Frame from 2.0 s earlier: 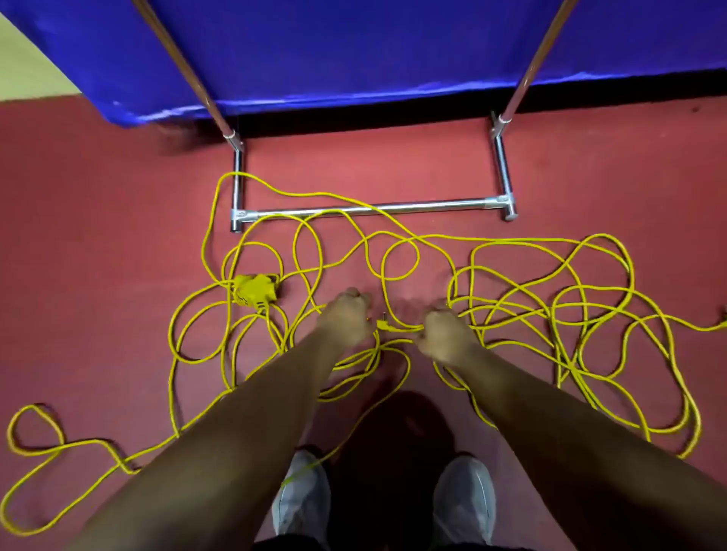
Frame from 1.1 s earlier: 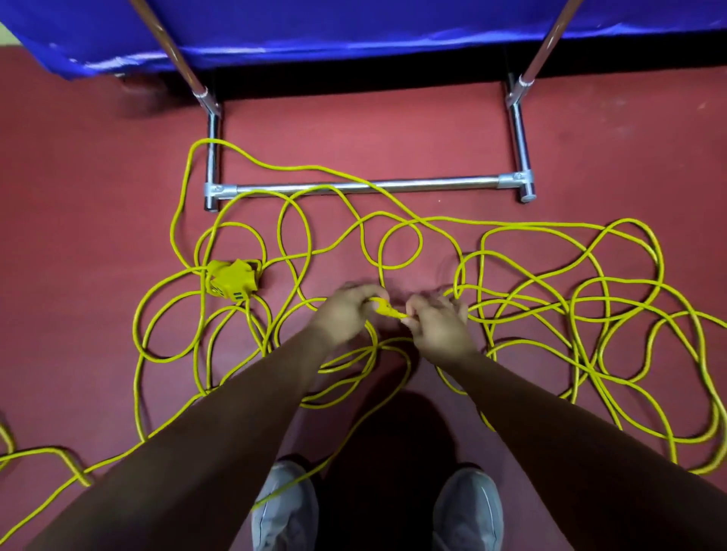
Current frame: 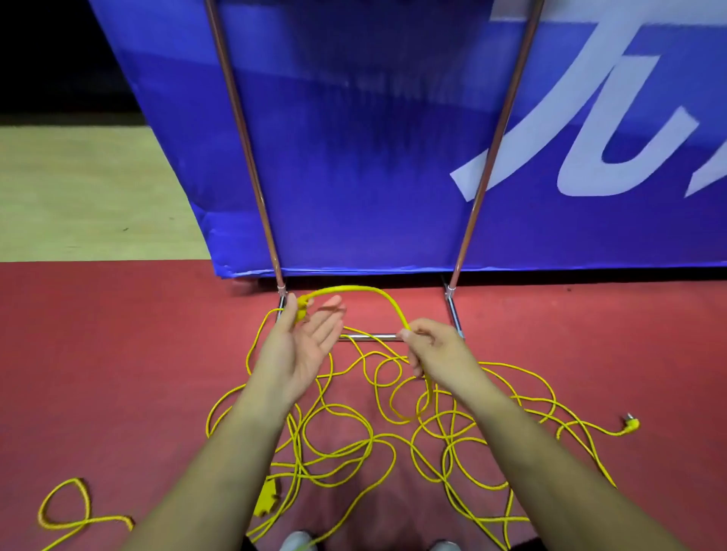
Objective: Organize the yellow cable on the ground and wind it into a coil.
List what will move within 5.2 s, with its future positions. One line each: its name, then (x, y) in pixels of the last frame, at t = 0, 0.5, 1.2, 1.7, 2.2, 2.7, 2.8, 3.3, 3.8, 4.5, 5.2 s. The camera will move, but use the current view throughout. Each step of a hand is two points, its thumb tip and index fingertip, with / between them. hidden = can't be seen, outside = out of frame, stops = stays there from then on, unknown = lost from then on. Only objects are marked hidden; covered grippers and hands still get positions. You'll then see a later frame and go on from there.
yellow extension cable: (363, 289) (353, 335) (373, 323) (365, 307) (361, 275) (333, 396) (335, 354) (332, 350) (329, 328) (327, 331) (332, 341)
left hand: (300, 293)/(315, 298) (313, 356)/(331, 357) (347, 325)/(360, 340) (322, 303)/(345, 309) (307, 301)/(321, 298) (323, 332)/(323, 348) (338, 345)/(342, 360) (335, 338)/(344, 349) (307, 332)/(314, 339) (317, 331)/(319, 338) (332, 330)/(338, 362)
right hand: (402, 332)/(403, 344) (390, 322)/(385, 327) (397, 336)/(407, 348) (425, 332)/(433, 345) (429, 324)/(435, 333) (369, 393)/(380, 403) (355, 350)/(364, 365) (372, 332)/(371, 338) (392, 347)/(391, 347) (366, 358)/(379, 362) (345, 331)/(346, 333)

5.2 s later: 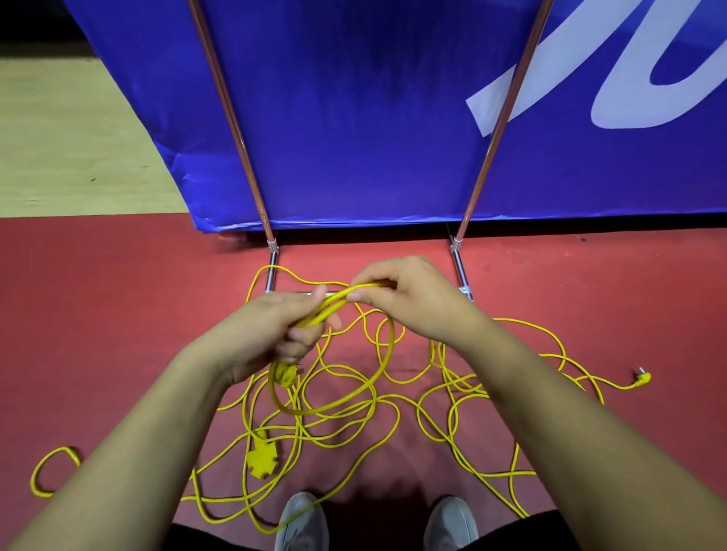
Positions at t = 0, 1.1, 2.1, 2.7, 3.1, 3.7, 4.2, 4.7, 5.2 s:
yellow extension cable: (332, 307) (306, 278) (313, 322) (308, 322) (311, 337) (306, 332) (324, 312) (305, 284) (289, 308)
left hand: (331, 294)/(340, 335) (284, 247)/(302, 259) (327, 290)/(338, 310) (315, 305)/(312, 317) (334, 308)/(340, 324) (326, 304)/(339, 323) (290, 257)/(295, 278) (263, 235)/(271, 251) (308, 269)/(321, 287)
right hand: (348, 294)/(349, 297) (375, 333)/(380, 346) (364, 294)/(367, 308) (396, 290)/(389, 294) (330, 316)/(338, 315) (370, 301)/(362, 298) (408, 304)/(423, 311) (398, 333)/(409, 336) (359, 354)/(360, 361)

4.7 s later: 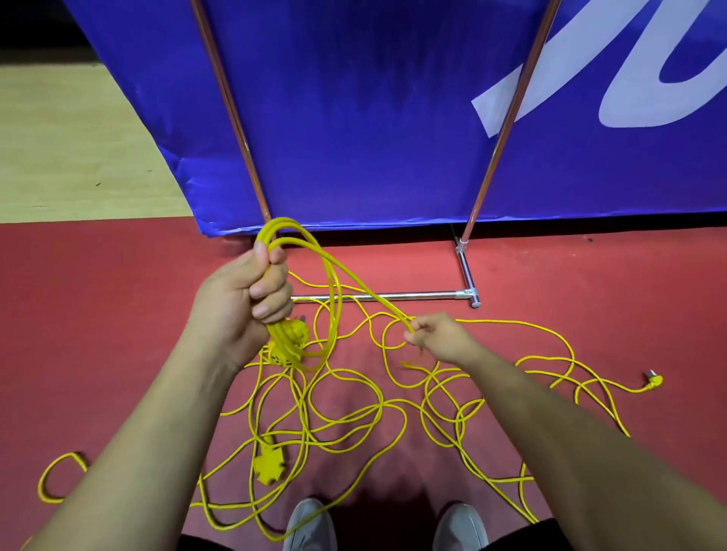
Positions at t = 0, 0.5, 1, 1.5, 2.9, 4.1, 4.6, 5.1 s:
yellow extension cable: (312, 290) (297, 316) (321, 335) (329, 361) (334, 334) (349, 341) (320, 348) (322, 352)
left hand: (270, 242)/(279, 259) (316, 275)/(329, 294) (324, 288)/(327, 303) (342, 310)/(340, 326) (320, 274)/(312, 298) (334, 276)/(335, 294) (351, 306)/(355, 316) (335, 291)/(319, 307)
right hand: (406, 337)/(418, 341) (369, 362)/(371, 370) (412, 317)/(413, 322) (340, 321)/(346, 321) (423, 315)/(432, 320) (409, 298)/(415, 305) (387, 301)/(383, 301) (395, 339)/(414, 334)

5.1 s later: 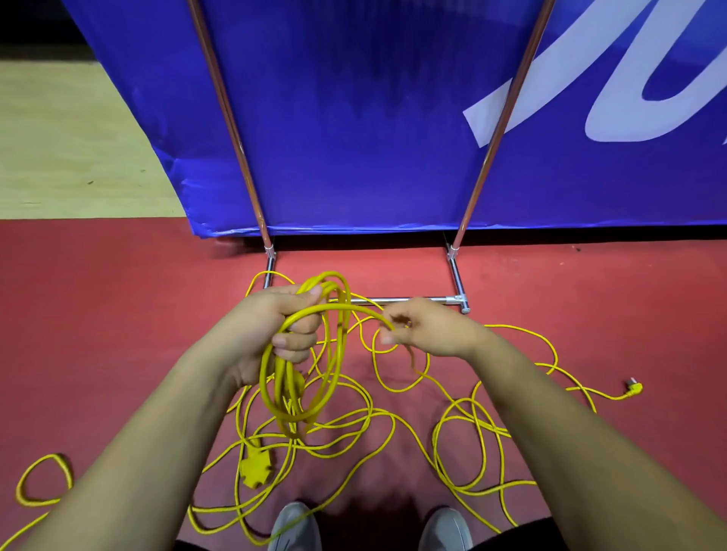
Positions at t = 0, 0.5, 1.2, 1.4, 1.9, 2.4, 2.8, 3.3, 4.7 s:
yellow extension cable: (309, 352) (306, 342) (313, 370) (326, 364) (337, 365) (291, 306) (303, 343) (298, 350) (303, 365)
left hand: (323, 292)/(307, 308) (314, 308)/(324, 320) (331, 296)/(354, 335) (336, 295)/(336, 322) (333, 290)/(329, 318) (284, 247)/(300, 270) (332, 291)/(338, 324) (331, 297)/(338, 323) (336, 310)/(348, 340)
right hand: (382, 342)/(401, 337) (393, 295)/(385, 291) (364, 297)/(353, 293) (369, 294)/(360, 293) (396, 299)/(399, 307) (378, 332)/(383, 336) (351, 320)/(338, 319) (401, 292)/(394, 290) (348, 302)/(343, 297)

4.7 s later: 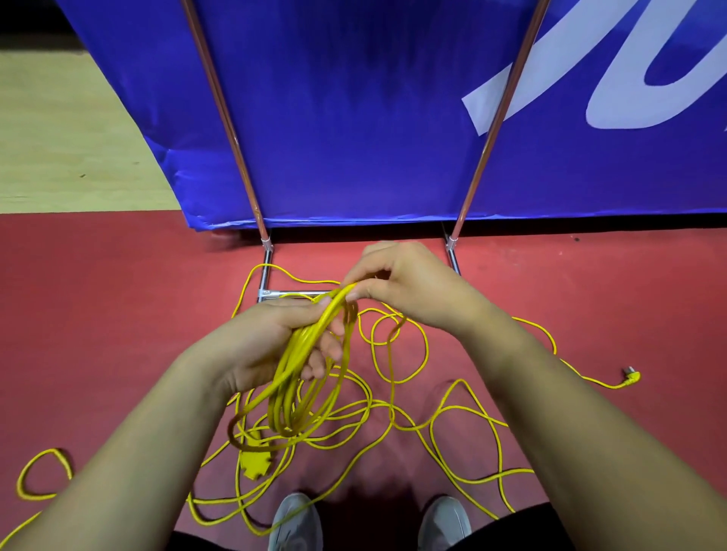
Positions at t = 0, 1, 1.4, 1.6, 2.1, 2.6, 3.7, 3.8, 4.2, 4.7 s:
yellow extension cable: (301, 358) (323, 306) (278, 293) (272, 310) (331, 332) (300, 342) (314, 355) (315, 357) (317, 349) (318, 292)
left hand: (334, 302)/(346, 331) (293, 243)/(308, 262) (270, 238)/(287, 255) (296, 261)/(307, 274) (311, 265)/(293, 278) (329, 301)/(343, 309) (328, 286)/(340, 312) (329, 289)/(342, 314) (328, 279)/(330, 303) (293, 242)/(302, 253)
right hand: (346, 294)/(341, 289) (394, 304)/(406, 312) (390, 302)/(399, 313) (366, 346)/(380, 353) (398, 293)/(398, 299) (400, 269)/(395, 273) (384, 275)/(363, 268) (369, 273)/(345, 268) (366, 277)/(362, 271) (411, 319)/(418, 323)

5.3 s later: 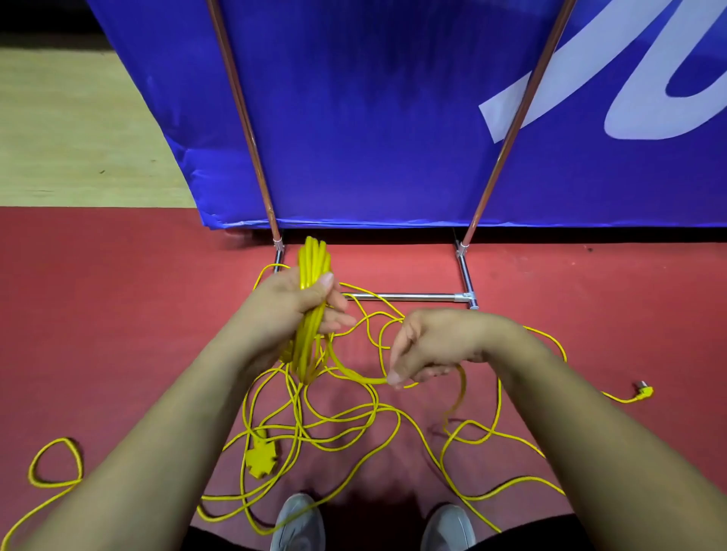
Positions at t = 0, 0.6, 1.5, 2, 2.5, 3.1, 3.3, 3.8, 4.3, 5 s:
yellow extension cable: (310, 312) (334, 338) (328, 343) (329, 352) (333, 348) (320, 292) (286, 299) (328, 336) (321, 346) (335, 338)
left hand: (334, 277)/(339, 290) (343, 281)/(345, 290) (336, 285)/(334, 299) (342, 294)/(356, 313) (335, 286)/(345, 309) (280, 225)/(292, 241) (298, 242)/(313, 253) (356, 302)/(366, 308) (342, 294)/(351, 301) (335, 285)/(342, 294)
right hand: (387, 380)/(396, 385) (424, 292)/(423, 291) (410, 311)/(409, 313) (372, 289)/(340, 279) (402, 317)/(407, 320) (440, 348)/(441, 355) (404, 332)/(409, 338) (372, 292)/(360, 275) (410, 282)/(403, 284) (374, 297)/(379, 302)

